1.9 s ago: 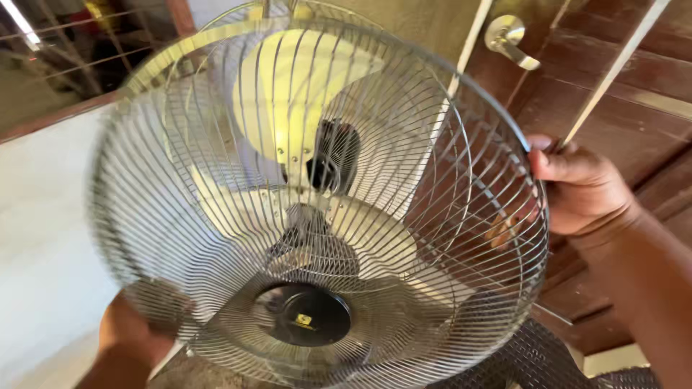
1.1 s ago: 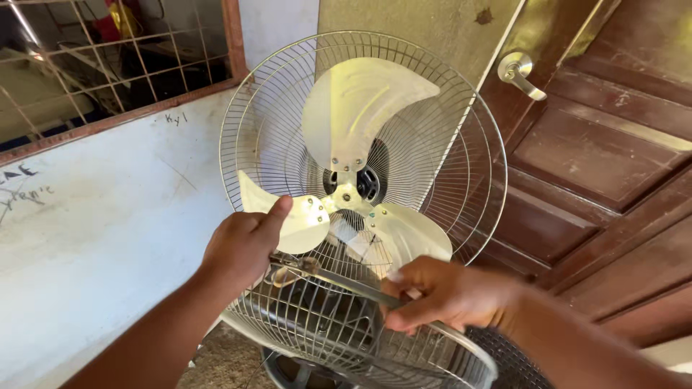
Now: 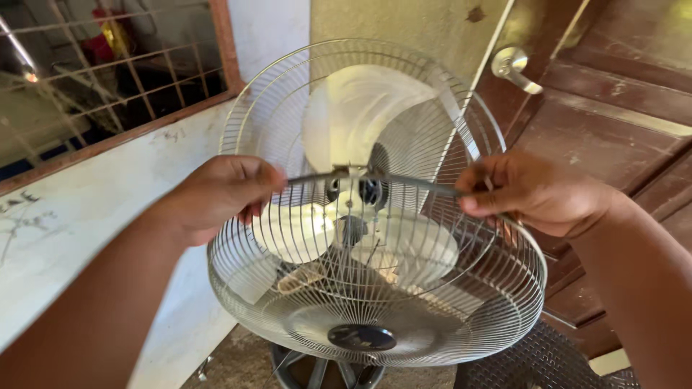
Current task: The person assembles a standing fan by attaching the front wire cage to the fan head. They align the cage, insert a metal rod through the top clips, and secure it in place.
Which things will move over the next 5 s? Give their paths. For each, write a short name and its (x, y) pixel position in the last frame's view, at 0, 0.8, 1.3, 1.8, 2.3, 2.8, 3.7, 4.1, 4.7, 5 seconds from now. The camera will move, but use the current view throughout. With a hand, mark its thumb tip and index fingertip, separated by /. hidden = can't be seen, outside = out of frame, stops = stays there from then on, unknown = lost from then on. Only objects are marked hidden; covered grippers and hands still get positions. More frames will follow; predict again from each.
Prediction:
front wire fan cage: (373, 276) (429, 266) (395, 196) (365, 177) (361, 176) (370, 177) (379, 178) (381, 169) (347, 182) (328, 196)
long screwdriver with red-brown handle: (470, 146) (510, 122) (499, 62) (465, 27) (450, 25) (469, 23) (458, 40) (465, 31) (480, 33) (560, 143)
left hand: (283, 175)/(280, 194) (345, 177)/(344, 184) (325, 72)/(326, 80) (334, 27)/(325, 39) (331, 27)/(325, 36) (328, 33)/(323, 40) (331, 43)/(332, 52) (197, 201)/(206, 197) (296, 289)/(301, 279) (291, 286)/(296, 280)
right hand: (465, 203)/(459, 204) (513, 170)/(498, 170) (480, 93)/(493, 105) (456, 47)/(458, 58) (448, 45)/(460, 60) (449, 57)/(456, 64) (444, 67)/(446, 71) (448, 61)/(449, 64) (439, 41)/(445, 46) (527, 162)/(509, 159)

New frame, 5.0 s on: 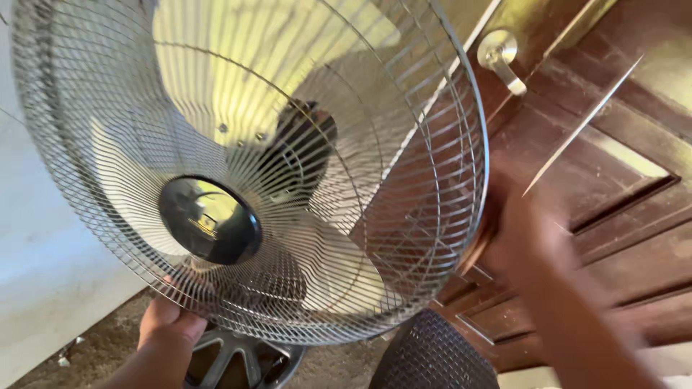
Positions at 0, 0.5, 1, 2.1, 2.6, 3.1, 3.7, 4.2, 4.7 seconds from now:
front wire fan cage: (249, 168) (240, 168) (245, 175) (232, 164) (248, 173) (248, 170) (248, 175) (253, 169) (259, 171)
long screwdriver with red-brown handle: (546, 171) (412, 306) (392, 332) (412, 287) (387, 319) (372, 323) (350, 333) (333, 332) (305, 358)
standing fan with three pale blades: (265, 178) (265, 178) (258, 182) (243, 186) (259, 190) (256, 187) (252, 186) (259, 183) (258, 181)
left hand: (173, 277)/(183, 269) (167, 298)/(172, 281) (156, 301)/(166, 281) (98, 319)/(158, 294) (113, 318)/(180, 295) (217, 355)/(202, 310) (116, 315)/(173, 309) (114, 316)/(185, 292) (143, 302)/(186, 298)
right hand: (497, 185)/(475, 176) (384, 312)/(387, 310) (378, 310)/(376, 298) (392, 288)/(399, 285) (396, 289)/(377, 298) (373, 303)/(370, 306) (395, 277)/(364, 286) (386, 281)/(366, 281) (342, 318)/(311, 313)

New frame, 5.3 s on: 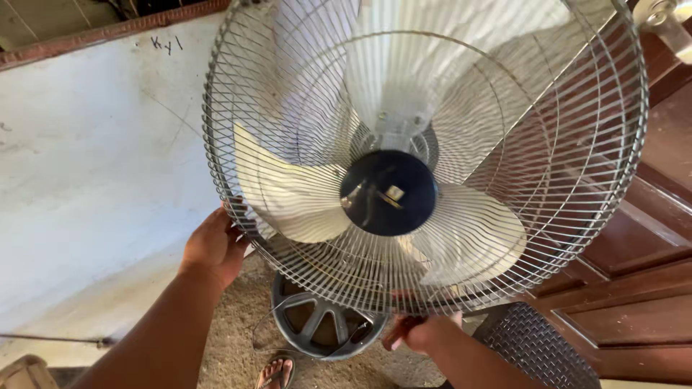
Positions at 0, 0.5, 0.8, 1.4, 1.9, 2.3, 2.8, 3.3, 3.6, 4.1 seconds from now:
front wire fan cage: (416, 146) (425, 145) (432, 148) (424, 144) (415, 151) (408, 142) (405, 158) stops
long screwdriver with red-brown handle: (400, 330) (411, 334) (414, 337) (413, 335) (419, 343) (433, 342) (558, 367) (330, 388) (281, 351) (241, 288)
standing fan with three pale blades: (395, 160) (402, 167) (408, 169) (401, 171) (393, 173) (392, 166) (389, 191) stops
left hand: (224, 206)/(240, 204) (220, 200)/(233, 200) (228, 198)/(233, 203) (222, 200)/(240, 202) (260, 205)/(264, 225) (280, 204)/(260, 207) (324, 252)/(292, 222) (316, 383)/(334, 376) (302, 359)/(325, 381) (263, 320)/(273, 317)
right hand: (432, 317)/(411, 306) (446, 316)/(417, 308) (443, 320)/(420, 314) (458, 313)/(433, 301) (442, 312)/(431, 313) (459, 308)/(440, 316) (533, 357)/(515, 341) outside/(345, 335) outside/(330, 349) outside/(366, 372)

